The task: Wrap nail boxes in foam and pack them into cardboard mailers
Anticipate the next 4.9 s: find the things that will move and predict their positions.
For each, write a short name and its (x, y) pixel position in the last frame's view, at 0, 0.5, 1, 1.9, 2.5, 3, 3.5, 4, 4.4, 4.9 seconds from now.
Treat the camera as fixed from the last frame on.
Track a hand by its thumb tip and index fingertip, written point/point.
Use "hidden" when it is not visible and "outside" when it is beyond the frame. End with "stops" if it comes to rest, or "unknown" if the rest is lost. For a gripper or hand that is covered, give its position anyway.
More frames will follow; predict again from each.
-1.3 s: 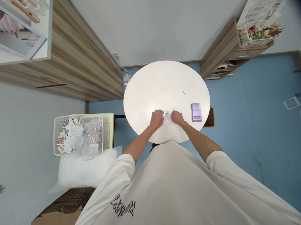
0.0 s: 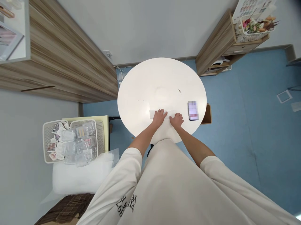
white foam wrapping sheet: (164, 111) (162, 109) (159, 107) (157, 108) (157, 107) (157, 106) (157, 106) (157, 106) (158, 112) (158, 110)
left hand: (164, 120)/(167, 114) (163, 118)/(167, 111) (158, 119)/(161, 109) (152, 117)/(150, 116) (156, 117)/(152, 117) (160, 117)/(158, 113) (159, 117)/(161, 113) (159, 119)/(161, 113) (160, 124)/(162, 119) (159, 126)/(164, 121)
right hand: (171, 117)/(175, 116) (170, 117)/(171, 115) (164, 117)/(164, 112) (162, 118)/(159, 113) (162, 117)/(160, 112) (162, 117)/(161, 112) (164, 119)/(161, 114) (164, 120)/(162, 116) (165, 126)/(160, 120) (167, 123)/(162, 120)

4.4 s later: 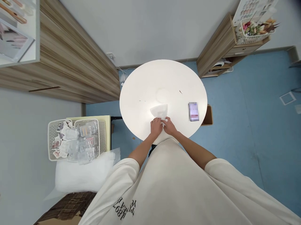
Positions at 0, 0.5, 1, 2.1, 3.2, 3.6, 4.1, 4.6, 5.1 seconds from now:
left hand: (161, 124)/(163, 119) (160, 126)/(165, 121) (159, 129)/(164, 121) (159, 129)/(163, 121) (158, 124)/(162, 116) (159, 123)/(164, 116) (161, 123)/(163, 119) (159, 115)/(158, 112) (159, 122)/(162, 113)
right hand: (166, 126)/(161, 121) (167, 123)/(163, 121) (167, 102)/(164, 101) (170, 112)/(169, 111) (162, 124)/(162, 120) (164, 126)/(162, 119) (163, 122)/(161, 118) (164, 115)/(164, 112) (164, 113)/(164, 112)

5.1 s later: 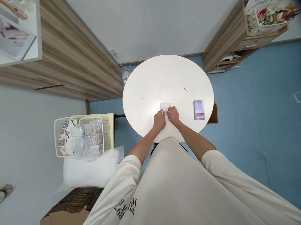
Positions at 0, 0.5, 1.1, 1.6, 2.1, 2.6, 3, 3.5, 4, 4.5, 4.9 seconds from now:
white foam wrapping sheet: (166, 108) (165, 108) (147, 107) (137, 107) stops
brown cardboard mailer: (63, 219) (63, 219) (63, 219) (63, 219) (63, 219) (63, 219) (63, 219) (63, 219) (63, 219) (72, 215) (73, 214)
left hand: (163, 120)/(165, 112) (165, 124)/(168, 114) (145, 122)/(147, 113) (134, 121)/(136, 111) (137, 122)/(138, 113) (154, 134)/(153, 125) (156, 151)/(153, 142) (125, 188)/(120, 179) outside outside outside
right hand: (168, 112)/(168, 111) (169, 117)/(168, 111) (152, 119)/(148, 111) (143, 118)/(137, 110) (146, 120)/(144, 113) (162, 130)/(159, 125) (164, 144)/(160, 140) (129, 175)/(124, 171) (92, 224)/(86, 223) (90, 224)/(84, 223) (90, 223)/(85, 220)

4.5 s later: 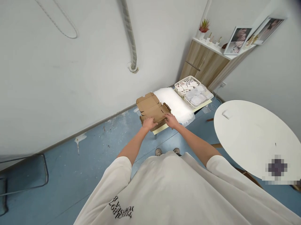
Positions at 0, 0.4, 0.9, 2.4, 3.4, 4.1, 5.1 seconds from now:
brown cardboard mailer: (152, 108) (152, 108) (151, 107) (174, 93) (254, 135) (249, 131) (248, 131)
left hand: (157, 124)/(154, 120) (153, 123)/(154, 122) (152, 122)/(153, 120) (175, 108)/(175, 98) (254, 142)/(255, 138) (241, 135)/(241, 134) (245, 137)/(242, 137)
right hand: (166, 120)/(162, 116) (165, 119)/(163, 116) (164, 118)/(161, 116) (186, 99)/(183, 92) (266, 151)/(263, 144) (250, 144)/(250, 140) (258, 139)/(255, 139)

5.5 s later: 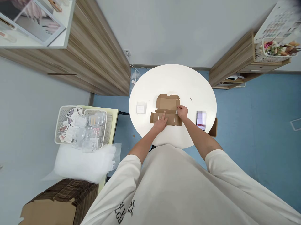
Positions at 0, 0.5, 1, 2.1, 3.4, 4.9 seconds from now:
left hand: (166, 125)/(167, 119) (166, 125)/(166, 124) (165, 125)/(166, 120) (157, 123)/(160, 117) (160, 125)/(159, 122) (160, 124)/(164, 114)
right hand: (179, 109)/(176, 107) (177, 114)/(177, 111) (170, 125)/(172, 114) (170, 125)/(172, 114) (170, 125)/(172, 113) (177, 125)/(178, 121)

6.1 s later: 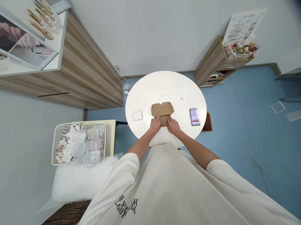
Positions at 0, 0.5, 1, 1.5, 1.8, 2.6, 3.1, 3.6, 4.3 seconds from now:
white foam wrapping sheet: (138, 114) (138, 114) (138, 114) (138, 114) (138, 114) (162, 119) (166, 121) (164, 120) (164, 120)
left hand: (159, 127)/(161, 117) (159, 127)/(161, 117) (154, 121)/(154, 116) (136, 116)/(132, 115) (138, 116)/(134, 116) (158, 120)/(159, 118) (163, 121)/(165, 117) (154, 116)/(154, 113) (150, 108)/(154, 110)
right hand: (168, 125)/(168, 123) (168, 126)/(166, 116) (169, 126)/(166, 114) (168, 125)/(165, 114) (168, 125)/(165, 113) (168, 125)/(169, 111) (168, 125)/(168, 112) (168, 126)/(167, 113) (174, 108)/(172, 109)

